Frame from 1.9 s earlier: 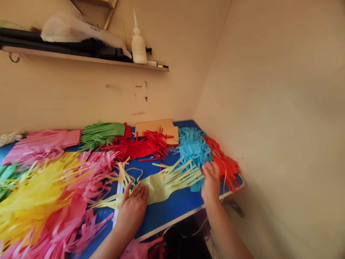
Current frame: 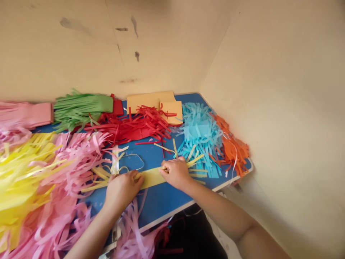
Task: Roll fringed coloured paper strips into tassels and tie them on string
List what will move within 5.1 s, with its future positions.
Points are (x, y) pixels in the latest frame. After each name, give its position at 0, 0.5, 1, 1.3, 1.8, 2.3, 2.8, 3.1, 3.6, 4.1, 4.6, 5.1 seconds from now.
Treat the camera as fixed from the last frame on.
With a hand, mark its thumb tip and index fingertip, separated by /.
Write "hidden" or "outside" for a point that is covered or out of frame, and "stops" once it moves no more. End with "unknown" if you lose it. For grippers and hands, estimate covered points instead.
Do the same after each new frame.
yellow fringed paper strip: (152, 177) (154, 177) (151, 173) (151, 171) (149, 171) (154, 170) (149, 169) (148, 170) (147, 169) (146, 170) (145, 171) (148, 172)
left hand: (140, 175)/(136, 181) (141, 177)/(145, 176) (140, 183)/(145, 180) (146, 178)/(143, 178) (142, 171)/(137, 179) (140, 173)/(143, 173) (142, 171)/(143, 174) (135, 178)/(138, 177) (136, 172)/(134, 176) (137, 173)/(143, 175) (139, 173)/(142, 175) (136, 173)/(133, 178)
right hand: (161, 169)/(165, 173) (163, 169)/(160, 164) (166, 178)/(161, 172) (159, 171)/(161, 171) (156, 167)/(163, 168) (164, 163)/(163, 160) (154, 169)/(156, 167) (158, 167)/(160, 166) (159, 164)/(161, 163) (152, 165)/(154, 166) (150, 168)/(153, 169) (158, 166)/(160, 164)

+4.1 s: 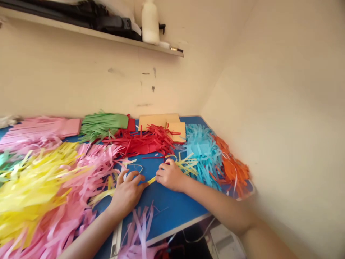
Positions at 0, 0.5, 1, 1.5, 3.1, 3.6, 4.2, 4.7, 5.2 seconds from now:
yellow fringed paper strip: (151, 181) (150, 182) (152, 182) (154, 182) hidden hidden (160, 255) outside outside
left hand: (143, 182)/(149, 184) (146, 182)/(148, 184) (142, 182)/(139, 187) (148, 182)/(151, 185) unknown
right hand: (157, 176)/(159, 178) (155, 179)/(158, 181) (162, 178)/(164, 177) (158, 180)/(160, 182) (173, 151)/(170, 151) (173, 162)/(174, 162) (168, 219)/(167, 218) (169, 228)/(168, 226) (173, 231)/(173, 232)

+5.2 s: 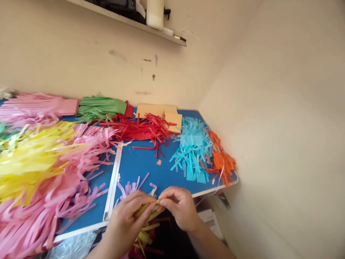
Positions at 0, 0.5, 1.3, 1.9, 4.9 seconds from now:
yellow fringed paper strip: (146, 224) (147, 229) (147, 228) (147, 228) (170, 223)
white string: (223, 165) (223, 165) (223, 165) (223, 165) (197, 174)
left hand: (155, 202)/(158, 205) (156, 204)/(157, 206) (154, 208)/(154, 207) (154, 207)/(157, 208) (179, 199)/(175, 197)
right hand: (159, 201)/(159, 202) (158, 204)/(158, 202) (159, 204)/(160, 199) (159, 205)/(158, 201) (194, 172)/(192, 173)

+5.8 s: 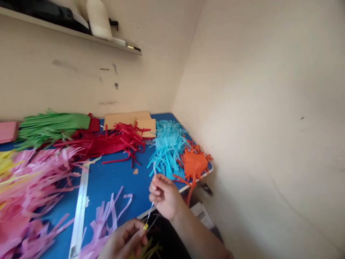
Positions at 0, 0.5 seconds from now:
yellow fringed paper strip: (130, 246) (119, 256)
white string: (153, 201) (125, 221)
right hand: (157, 177)/(158, 182) (132, 219)/(130, 224)

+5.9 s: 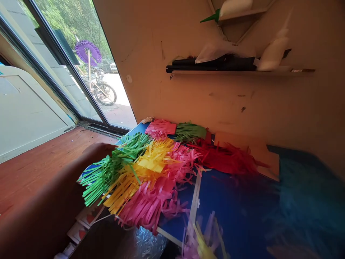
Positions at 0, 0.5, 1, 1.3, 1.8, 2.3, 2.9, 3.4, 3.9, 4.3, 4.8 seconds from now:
light green fringed paper strip: (123, 156) (121, 152) (122, 110) (208, 177) (230, 199) (231, 203) (220, 198) (228, 205) (223, 202) (221, 204) (227, 203)
left hand: (116, 151)/(114, 149) (113, 143)/(110, 137) (119, 92)/(116, 85) (216, 205)/(226, 201) (233, 228)/(240, 229) (223, 217)/(233, 216) (206, 196)/(214, 188) (233, 238)/(236, 217) (219, 194)/(214, 197) (216, 192)/(210, 191) (218, 193)/(220, 197)

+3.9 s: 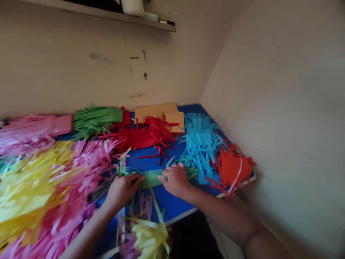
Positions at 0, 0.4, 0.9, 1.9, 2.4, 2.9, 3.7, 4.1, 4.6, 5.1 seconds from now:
light green fringed paper strip: (151, 178) (151, 180) (153, 178) (151, 177) (152, 176) (151, 174) (151, 171) (149, 172) (154, 174) (155, 174)
left hand: (142, 177)/(142, 181) (141, 175)/(138, 178) (141, 176)/(145, 177) (140, 184)/(145, 181) (139, 180)/(146, 180) (141, 175)/(139, 179) (142, 175)/(145, 174) (141, 177)/(148, 177) (141, 179)/(141, 180) (141, 176)/(149, 175)
right hand: (159, 177)/(164, 179) (159, 176)/(163, 177) (166, 178)/(160, 171) (163, 185)/(158, 179) (162, 185)/(158, 177) (159, 171)/(163, 174) (158, 172)/(160, 174) (156, 173)/(157, 173) (167, 170)/(171, 169) (165, 169)/(166, 170)

